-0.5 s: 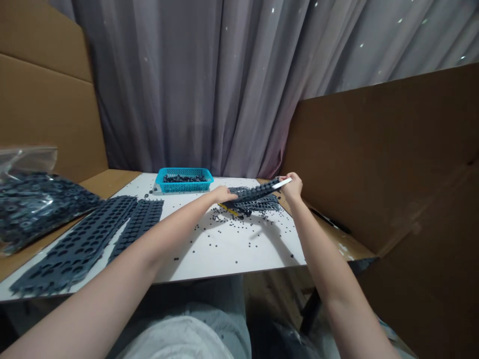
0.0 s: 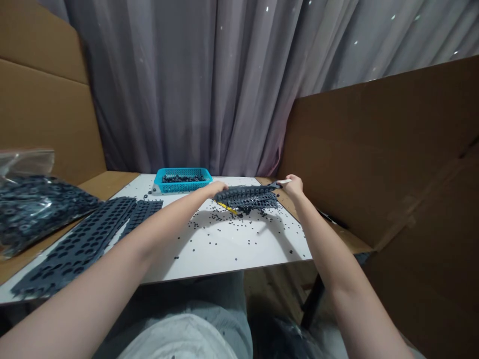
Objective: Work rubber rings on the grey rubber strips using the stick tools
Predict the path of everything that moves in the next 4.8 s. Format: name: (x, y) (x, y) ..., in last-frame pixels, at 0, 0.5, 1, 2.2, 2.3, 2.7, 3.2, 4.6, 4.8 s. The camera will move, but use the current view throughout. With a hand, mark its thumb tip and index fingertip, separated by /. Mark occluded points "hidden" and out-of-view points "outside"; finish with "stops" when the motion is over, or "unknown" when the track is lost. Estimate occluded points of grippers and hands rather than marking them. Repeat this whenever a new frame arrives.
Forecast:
grey rubber strip with rings: (251, 192) (252, 200) (249, 185) (198, 213) (194, 227) (192, 236) (191, 229) (180, 257) (180, 252)
white stick tool: hidden (284, 187) (275, 193) (233, 252) (247, 236) (290, 185) hidden (239, 269) (239, 269)
left hand: (233, 185)/(232, 184) (237, 185)/(236, 186) (235, 184)/(234, 183) (191, 197)/(192, 193) (187, 203)/(189, 199) (237, 185)/(241, 193) (202, 268)/(209, 261) (159, 307)/(169, 293) (164, 308)/(176, 288)

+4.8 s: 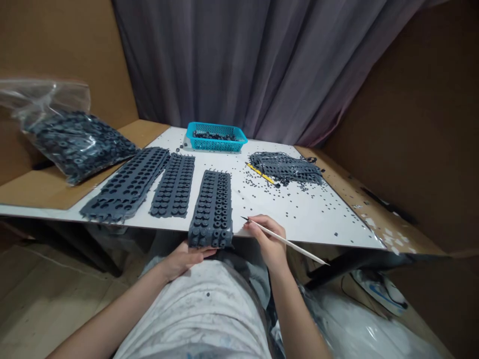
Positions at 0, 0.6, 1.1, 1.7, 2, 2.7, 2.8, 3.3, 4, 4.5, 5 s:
grey rubber strip with rings: (213, 208) (213, 213) (213, 215) (213, 211) (213, 211) (213, 211) (213, 211) (212, 211) (210, 218) (210, 220) (219, 193)
white stick tool: (286, 241) (280, 246) (279, 251) (277, 253) (276, 253) (276, 262) (276, 265) (275, 272) (301, 259) (234, 182) (237, 162)
left hand: (204, 256)/(211, 240) (218, 245)/(216, 235) unknown
right hand: (248, 223)/(247, 221) (241, 238)/(238, 238) (243, 243)/(240, 241) (240, 244)/(237, 241) (238, 243)/(236, 239) (236, 246)/(232, 243) (235, 247)/(231, 245) (235, 246)/(228, 245) (270, 214)/(258, 211) (227, 182)/(232, 173) (232, 157)/(236, 150)

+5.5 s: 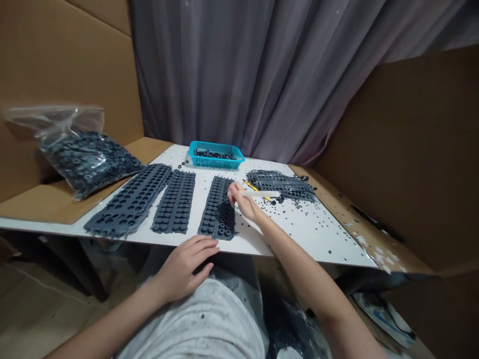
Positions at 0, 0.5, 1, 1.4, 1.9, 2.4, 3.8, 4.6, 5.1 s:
white stick tool: (257, 193) (244, 231) (243, 243) (245, 251) (245, 235) (245, 253) (255, 198) (244, 241) (256, 210)
left hand: (207, 262)/(219, 253) (208, 253)/(219, 242) (206, 255)/(218, 245) (206, 253)/(218, 245) (206, 253)/(218, 245) (206, 253)/(218, 245) (205, 248)/(215, 241) (207, 230)/(210, 213) (207, 229)/(210, 213)
right hand: (230, 187)/(229, 194) (218, 233)/(215, 232) (218, 239)/(216, 238) (219, 231)/(215, 232) (219, 236)/(218, 236) (217, 234)/(213, 235) (237, 196)/(235, 198) (218, 230)/(215, 230) (245, 197)/(241, 196)

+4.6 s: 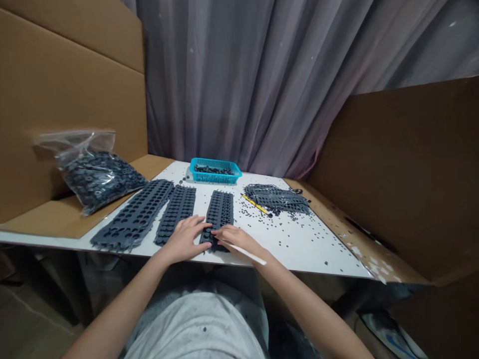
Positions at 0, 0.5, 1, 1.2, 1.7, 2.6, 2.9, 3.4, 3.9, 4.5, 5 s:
white stick tool: (244, 252) (254, 222) (243, 230) (244, 231) (241, 244) (240, 236) (242, 232) (242, 225) (244, 225) (254, 209) (245, 213)
left hand: (208, 243)/(211, 226) (208, 242)/(210, 226) (208, 245)/(211, 227) (208, 244)/(210, 227) (208, 245)/(210, 225) (208, 245)/(210, 224) (208, 245)/(210, 224) (208, 245)/(210, 225) (208, 245)/(212, 227) (208, 245)/(211, 227) (212, 221)/(212, 221)
right hand: (219, 242)/(215, 242) (243, 210)/(240, 209) (222, 233)/(221, 233) (222, 233)/(221, 234) (219, 230)/(217, 230) (220, 228)/(217, 229) (227, 218)/(225, 218) (220, 225)/(220, 226) (221, 224)/(219, 225) (239, 203)/(236, 204) (226, 213)/(225, 214)

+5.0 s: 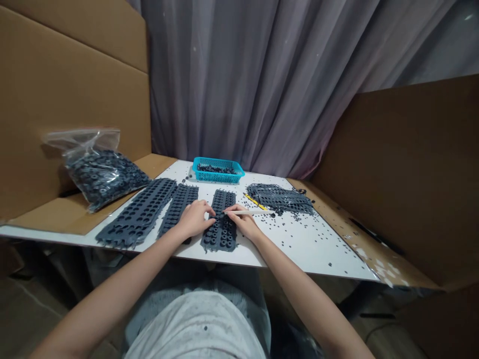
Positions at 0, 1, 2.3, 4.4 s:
grey rubber strip with rings: (222, 219) (226, 196) (224, 200) (235, 194)
white stick tool: (247, 212) (250, 193) (247, 191) (260, 179)
left hand: (214, 221)/(213, 220) (222, 197)/(221, 201) (222, 198)/(218, 202) (225, 168)/(222, 168)
right hand: (228, 213)/(227, 214) (231, 194)/(232, 196) (230, 194)/(229, 194) (253, 183)/(251, 195)

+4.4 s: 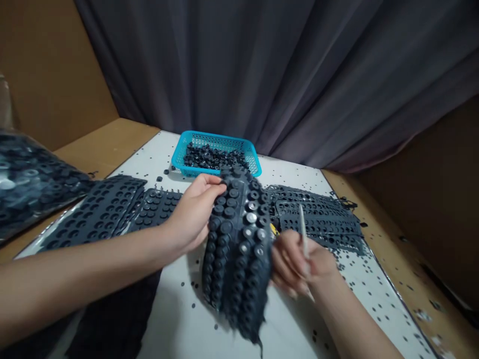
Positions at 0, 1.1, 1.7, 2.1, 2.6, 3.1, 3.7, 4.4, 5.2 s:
grey rubber strip with rings: (237, 251) (223, 236) stops
white stick tool: (304, 239) (259, 281) (265, 248) (260, 256) (279, 233) (258, 252) (256, 227) (254, 220) (251, 218)
left hand: (223, 188)/(216, 185) (200, 299)/(222, 281) (193, 287)/(222, 281) (191, 283)/(221, 281) (197, 284)/(221, 279) (198, 286)/(223, 279) (191, 284)/(221, 280) (188, 283)/(219, 281) (187, 286)/(220, 280)
right hand: (287, 264)/(272, 267) (224, 248)/(219, 247) (226, 231)/(227, 229) (221, 240)/(222, 238) (244, 213)/(242, 212) (222, 228)/(222, 230) (221, 219)/(222, 220) (222, 213)/(222, 213) (221, 208)/(221, 208)

